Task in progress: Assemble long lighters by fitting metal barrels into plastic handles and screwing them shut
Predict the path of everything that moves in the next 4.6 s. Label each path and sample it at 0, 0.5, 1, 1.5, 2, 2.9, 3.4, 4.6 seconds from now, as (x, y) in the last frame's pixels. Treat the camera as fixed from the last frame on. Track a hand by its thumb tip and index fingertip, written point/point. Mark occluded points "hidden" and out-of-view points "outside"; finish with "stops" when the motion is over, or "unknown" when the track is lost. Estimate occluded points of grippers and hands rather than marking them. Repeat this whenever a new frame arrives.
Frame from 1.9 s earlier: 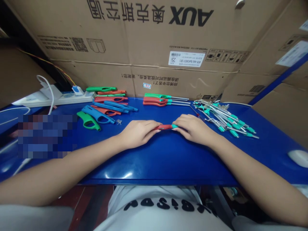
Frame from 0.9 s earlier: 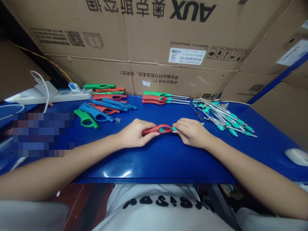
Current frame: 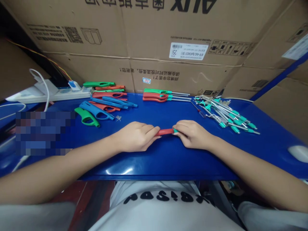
red long lighter: (167, 132) (166, 128) (167, 130) (169, 128) (168, 128) (166, 133) (168, 132) (178, 130)
red-handled screwdriver: (200, 112) (200, 112) (200, 112) hidden hidden (123, 112) (119, 103) (175, 100)
left hand: (160, 138)/(157, 133) (161, 133)/(155, 136) (160, 136)/(159, 130) (156, 130)/(160, 124) (150, 131)/(156, 124) (162, 136)/(169, 130) (162, 138)/(170, 131) (155, 110)/(155, 110)
right hand: (175, 133)/(171, 133) (178, 131)/(172, 130) (174, 132)/(173, 133) (183, 124)/(187, 125) (205, 107)/(210, 108) (128, 113)/(128, 113) (136, 101)/(137, 103) (181, 93)/(178, 100)

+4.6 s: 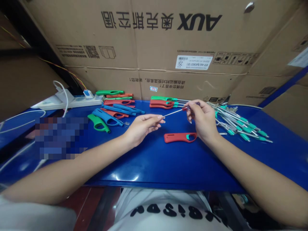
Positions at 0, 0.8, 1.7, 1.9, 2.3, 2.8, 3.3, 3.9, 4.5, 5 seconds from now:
red long lighter: (187, 137) (187, 137) (187, 137) (187, 137) (185, 137) (183, 137) (182, 137) (178, 137) stops
red-handled screwdriver: (185, 109) (185, 115) (185, 115) (184, 115) (181, 118) (179, 118) (178, 118) (175, 119) (176, 120) (178, 122)
left hand: (164, 117)/(163, 117) (169, 136)/(168, 138) (168, 135)/(168, 136) (170, 135)/(170, 137) (171, 139)/(171, 140) (169, 142)/(172, 132) (167, 142)/(172, 134) (167, 142)/(170, 137) (169, 144)/(171, 140) (170, 144)/(171, 140)
right hand: (188, 101)/(186, 107) (185, 103)/(186, 112) (186, 104)/(185, 111) (181, 108)/(180, 103) (180, 117)/(175, 99) (175, 118)/(172, 102) (174, 119)/(171, 103) (173, 123)/(167, 102) (172, 122)/(166, 112) (173, 120)/(168, 114)

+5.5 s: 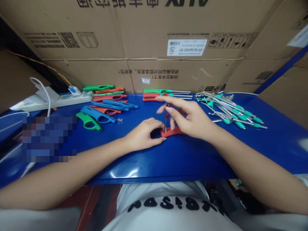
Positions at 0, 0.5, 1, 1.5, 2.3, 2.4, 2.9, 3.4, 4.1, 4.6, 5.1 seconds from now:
red long lighter: (175, 131) (176, 131) (174, 131) (174, 131) (172, 132) (173, 132) (172, 132) (172, 132) (172, 133) (175, 130) (168, 133)
right hand: (168, 109)/(157, 101) (162, 116)/(162, 109) (167, 111)/(157, 106) (167, 111)/(153, 100) (166, 113)/(154, 106) (164, 114)/(156, 109) (162, 117)/(160, 113) (161, 117)/(163, 114) (164, 116)/(158, 117) (168, 110)/(161, 107) (158, 122)/(163, 120)

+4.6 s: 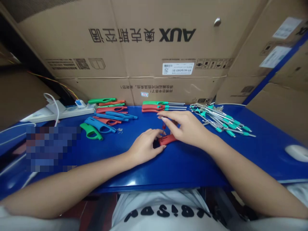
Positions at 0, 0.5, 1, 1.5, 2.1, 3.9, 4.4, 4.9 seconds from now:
red long lighter: (170, 139) (164, 142) (161, 127) (159, 116) (159, 113) stops
red-handled screwdriver: (164, 126) (162, 129) (204, 107) (202, 111) hidden hidden (195, 120) (195, 120)
blue handle shell half, outer side: hidden hidden hidden hidden hidden (123, 114) (152, 121) (164, 135)
blue handle shell half, hollow side: hidden hidden hidden hidden hidden (123, 116) (152, 122) (164, 137)
left hand: (164, 146)/(163, 138) (162, 147)/(161, 143) (141, 130)/(146, 126) (144, 119)/(146, 115) (145, 118)/(146, 114) (115, 117)/(118, 113) (144, 122)/(144, 121) (159, 139)/(161, 132)
right hand: (163, 121)/(157, 118) (154, 131)/(159, 129) (200, 104)/(202, 106) (200, 108)/(201, 109) (197, 111)/(198, 112) (191, 115)/(190, 114) (184, 119)/(179, 117) (172, 141)/(174, 132)

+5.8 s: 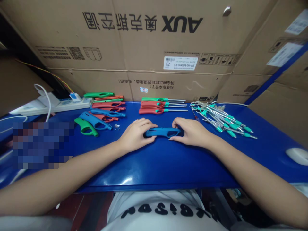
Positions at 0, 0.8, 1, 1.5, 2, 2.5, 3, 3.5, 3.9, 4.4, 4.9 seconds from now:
blue handle shell half, outer side: (163, 132) (158, 126) stops
blue handle shell half, hollow side: (163, 134) (162, 139) (162, 140) (160, 138) (161, 136) (159, 135) (156, 134) stops
metal barrel with green collar and wires: hidden hidden hidden hidden (223, 113) (216, 109) (189, 112) (176, 121) (175, 128) (175, 126) (175, 131)
left hand: (155, 136)/(158, 129) (153, 129)/(153, 122) (152, 125)/(152, 124) (155, 134)/(155, 130) (154, 140)/(155, 133) (151, 138)/(151, 133) (148, 138)/(146, 132) (154, 132)/(154, 120) (152, 122)/(151, 124) (157, 130)/(155, 131) (155, 131)/(157, 129)
right hand: (172, 138)/(175, 130) (174, 143)/(176, 139) (173, 146)/(170, 138) (195, 115)/(188, 111) (219, 117)/(220, 115) (218, 112)/(219, 110) (192, 115)/(192, 115) (181, 125)/(179, 123) (179, 130)/(174, 132) (179, 129)/(172, 127) (178, 133)/(169, 132)

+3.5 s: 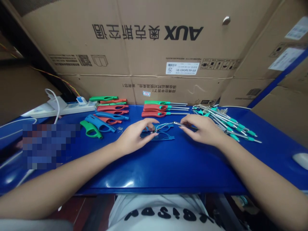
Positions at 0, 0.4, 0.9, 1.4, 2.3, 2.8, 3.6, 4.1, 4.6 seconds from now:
metal barrel with green collar and wires: (178, 124) (177, 131) (178, 129) (177, 134) (172, 136) (170, 137) (169, 138) (173, 131) (175, 134)
left hand: (156, 135)/(157, 123) (155, 125)/(153, 127) (159, 133)/(158, 133) (158, 134)/(159, 132) (163, 140)/(165, 138) (161, 137)/(160, 139) (161, 140)/(159, 141) (157, 129)/(160, 130) (158, 132)/(157, 128)
right hand: (183, 128)/(182, 126) (182, 133)/(176, 135) (182, 132)/(174, 130) (180, 137)/(172, 135) (177, 138)/(170, 136) (177, 139)/(168, 136) (175, 141)/(168, 138) (180, 134)/(171, 131) (179, 135)/(176, 134)

